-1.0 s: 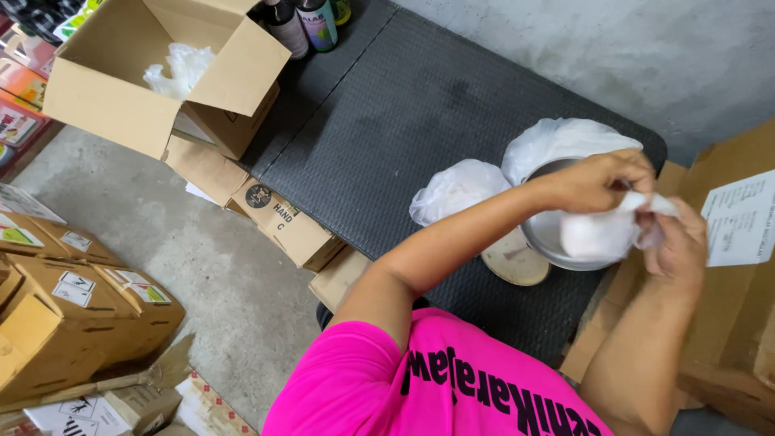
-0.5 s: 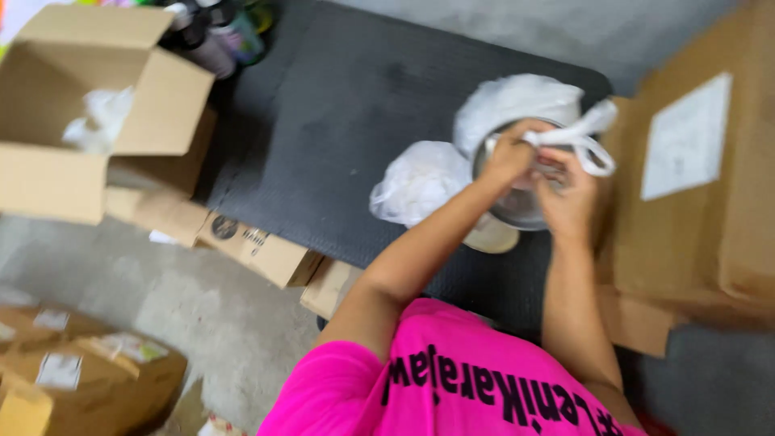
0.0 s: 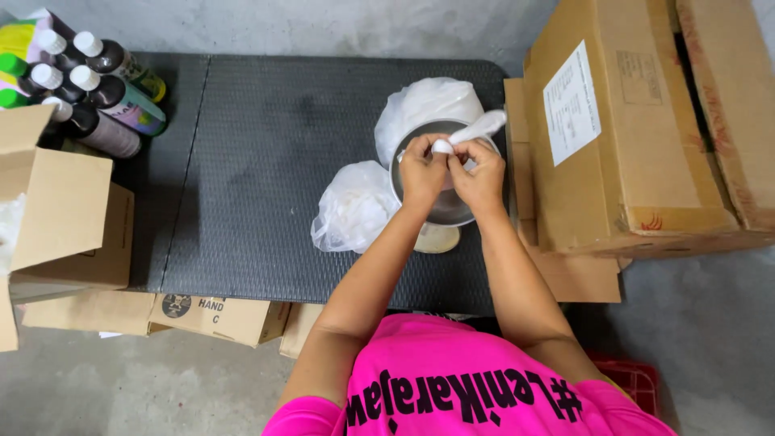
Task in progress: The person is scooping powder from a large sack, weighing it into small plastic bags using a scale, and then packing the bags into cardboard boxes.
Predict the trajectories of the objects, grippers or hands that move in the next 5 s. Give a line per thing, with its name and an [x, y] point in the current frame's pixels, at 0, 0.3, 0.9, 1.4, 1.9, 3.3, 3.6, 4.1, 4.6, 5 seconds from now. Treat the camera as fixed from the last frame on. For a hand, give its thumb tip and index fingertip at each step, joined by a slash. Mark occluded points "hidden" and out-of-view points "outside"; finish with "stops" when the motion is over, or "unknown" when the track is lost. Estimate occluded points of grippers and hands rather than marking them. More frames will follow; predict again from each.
small knotted plastic bag of powder: [449, 165] [447, 170] [441, 170] [433, 173] [285, 231] [30, 243] outside outside [55, 251] [35, 235]
left hand: [443, 146]/[445, 138] [444, 161]/[441, 155] [440, 143]/[439, 147] [425, 173]/[423, 165] [255, 244]/[254, 229] outside outside outside [26, 239]/[29, 233] outside/[4, 215]
right hand: [452, 153]/[455, 151] [457, 152]/[459, 149] [444, 148]/[449, 148] [434, 149]/[440, 147] [289, 248]/[280, 219] [39, 231]/[37, 225] outside [6, 180]/outside [68, 246]/[68, 241] [15, 268]/[19, 248]

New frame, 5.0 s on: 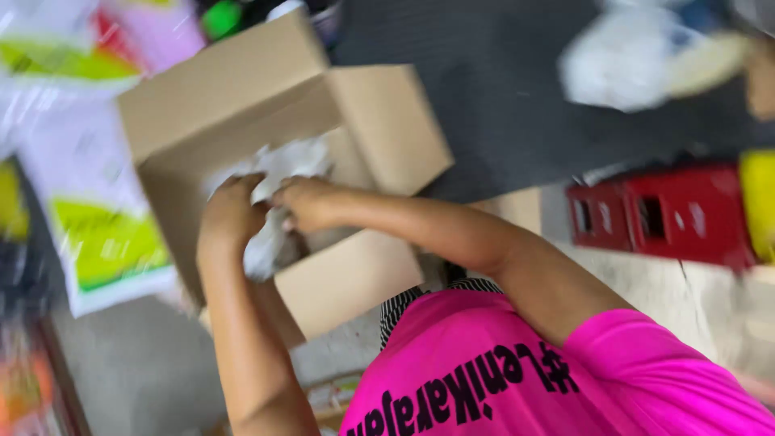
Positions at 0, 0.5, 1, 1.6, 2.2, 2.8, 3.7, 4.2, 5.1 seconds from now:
empty translucent plastic bag: hidden hidden hidden [587, 62] [746, 42] outside [767, 36] [715, 23] [719, 27]
left hand: [266, 204]/[263, 173] [536, 190]/[549, 160] [721, 211]/[747, 169] [584, 78]/[587, 72] [727, 70]/[730, 59] [752, 71]/[733, 64] [711, 21]/[698, 7] [641, 41]/[654, 30] [675, 39]/[685, 10]
right hand: [288, 229]/[275, 208] [527, 209]/[528, 184] [713, 223]/[739, 184] [649, 120]/[645, 87] [741, 59]/[736, 40] outside outside outside [745, 52]/outside

